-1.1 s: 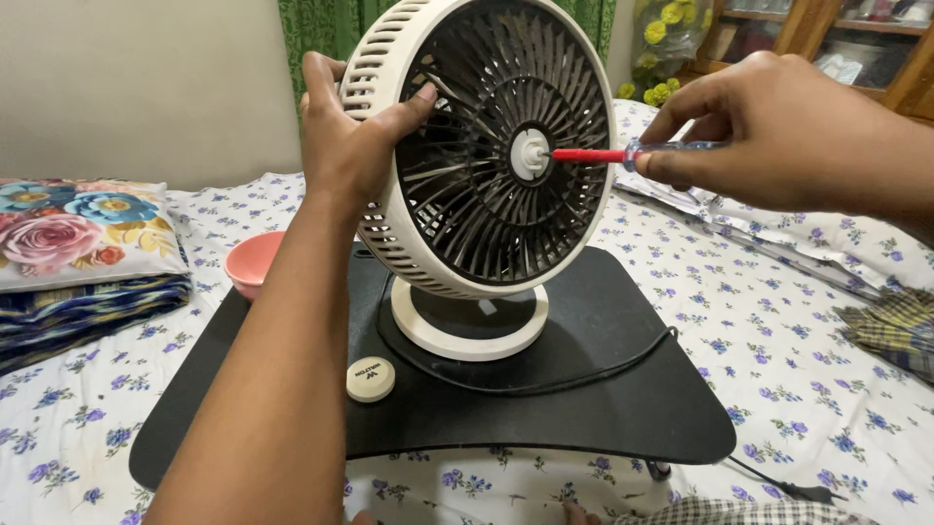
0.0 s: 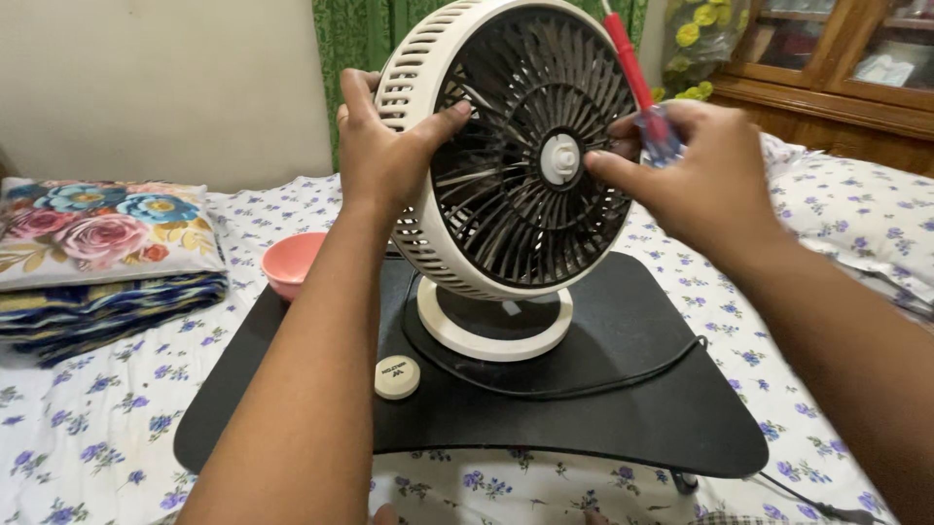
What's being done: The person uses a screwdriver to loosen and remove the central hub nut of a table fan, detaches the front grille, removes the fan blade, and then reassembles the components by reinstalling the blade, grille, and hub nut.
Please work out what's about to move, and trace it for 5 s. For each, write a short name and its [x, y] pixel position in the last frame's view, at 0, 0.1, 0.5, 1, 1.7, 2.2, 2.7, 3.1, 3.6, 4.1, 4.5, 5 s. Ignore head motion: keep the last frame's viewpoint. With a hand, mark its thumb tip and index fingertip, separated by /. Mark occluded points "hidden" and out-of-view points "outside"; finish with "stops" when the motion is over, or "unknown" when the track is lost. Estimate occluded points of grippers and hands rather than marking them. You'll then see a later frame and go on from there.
red screwdriver with clear handle: [642, 96] [618, 104] [609, 116] [608, 128] [549, 261] [487, 369] [502, 367] stops
round white hub cap with logo: [397, 376] [397, 376] [397, 376] [397, 376] [397, 376] [397, 376] [379, 388] [580, 171] [570, 151] [564, 146] [588, 128] [574, 147]
white table fan with black grille: [506, 163] [505, 165] [501, 168] [500, 171] [508, 178] [523, 184] [507, 193] [504, 177] stops
left hand: [462, 112]/[381, 87] [462, 113]/[381, 89] [465, 112]/[385, 87] [464, 115]/[386, 90] [461, 104]/[379, 76] [434, 114]/[407, 118] [448, 120]/[407, 116] [463, 150]/[331, 121] [440, 151]/[351, 126] [445, 160]/[348, 138] stops
right hand: [591, 165]/[620, 138] [574, 163]/[600, 143] [562, 160]/[577, 164] [561, 158]/[575, 164] [524, 279]/[546, 261] [467, 385]/[484, 345] [381, 411]/[376, 353] [554, 198]/[614, 163] [556, 174]/[585, 117] [552, 166]/[567, 116] [587, 134]/[605, 95] [568, 163]/[588, 109]

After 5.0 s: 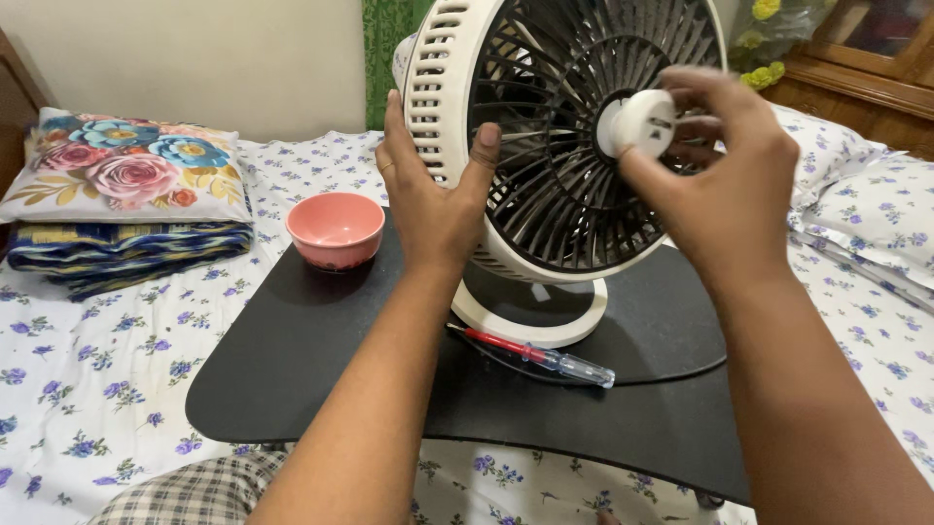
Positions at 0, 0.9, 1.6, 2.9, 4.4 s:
round white hub cap with logo: [645, 124] [628, 128] [624, 130] [623, 125] [618, 117]
right hand: [636, 142]/[668, 80] [613, 154]/[638, 99] [679, 81]/[687, 125] [595, 134]/[660, 118] [599, 103]/[640, 103]

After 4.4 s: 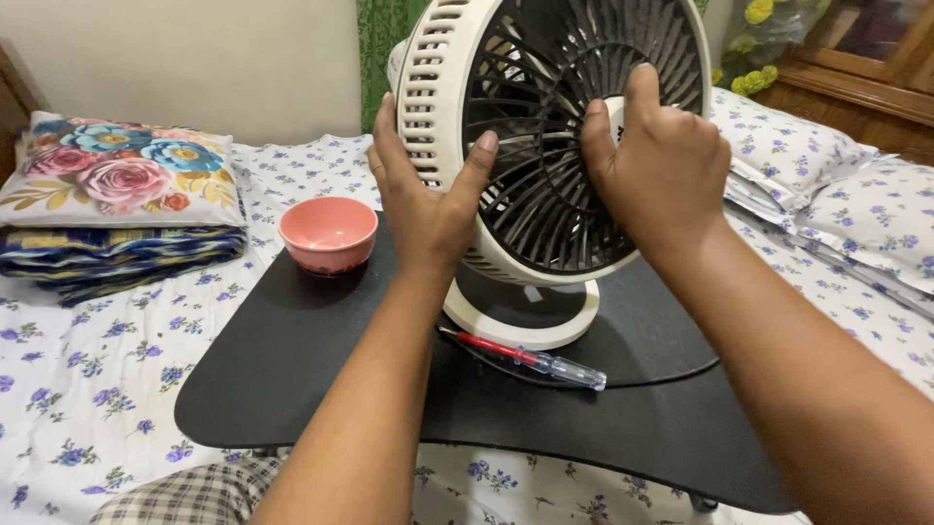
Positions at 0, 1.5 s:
round white hub cap with logo: [614, 120] [575, 133]
left hand: [492, 141]/[387, 96] [442, 113]/[404, 67]
right hand: [595, 107]/[636, 106] [720, 161]/[691, 151]

